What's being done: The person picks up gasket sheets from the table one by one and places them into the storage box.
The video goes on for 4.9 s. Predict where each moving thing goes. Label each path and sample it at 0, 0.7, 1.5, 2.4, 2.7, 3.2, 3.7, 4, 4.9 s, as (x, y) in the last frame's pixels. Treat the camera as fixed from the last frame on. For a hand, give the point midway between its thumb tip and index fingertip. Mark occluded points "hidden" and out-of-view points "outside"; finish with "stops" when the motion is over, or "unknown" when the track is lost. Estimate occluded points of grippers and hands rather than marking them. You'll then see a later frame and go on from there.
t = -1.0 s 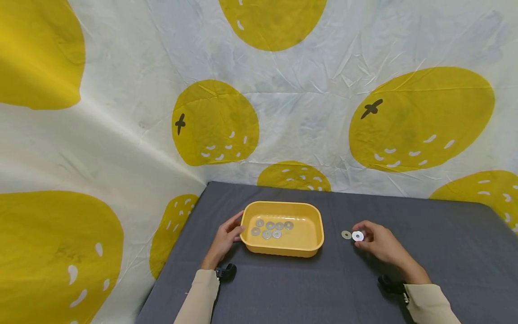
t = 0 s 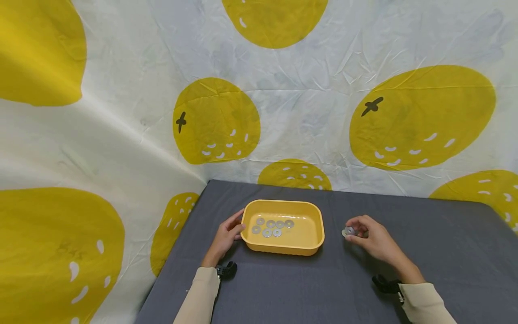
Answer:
round silver gasket washer: (350, 230) (335, 222) (292, 220) (264, 230) (260, 232) (257, 233) (256, 239) stops
right hand: (353, 233) (338, 224) (295, 225) (265, 234) (262, 235) (259, 236) (262, 231) (279, 220) (349, 231)

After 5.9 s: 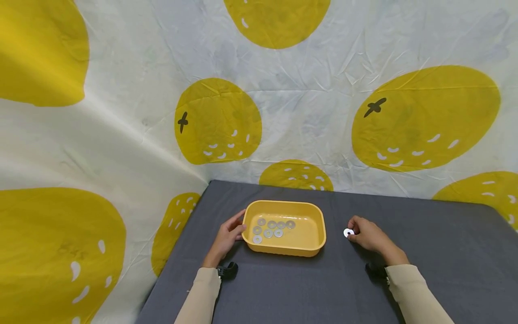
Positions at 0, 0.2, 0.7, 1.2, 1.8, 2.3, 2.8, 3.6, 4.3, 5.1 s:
round silver gasket washer: (349, 233) (348, 232) (348, 234) (346, 227) (342, 222) (341, 220) (334, 218) (303, 218) (280, 227) (273, 233)
right hand: (355, 235) (355, 235) (350, 234) (350, 231) (345, 226) (343, 223) (336, 221) (306, 222) (283, 231) (275, 237)

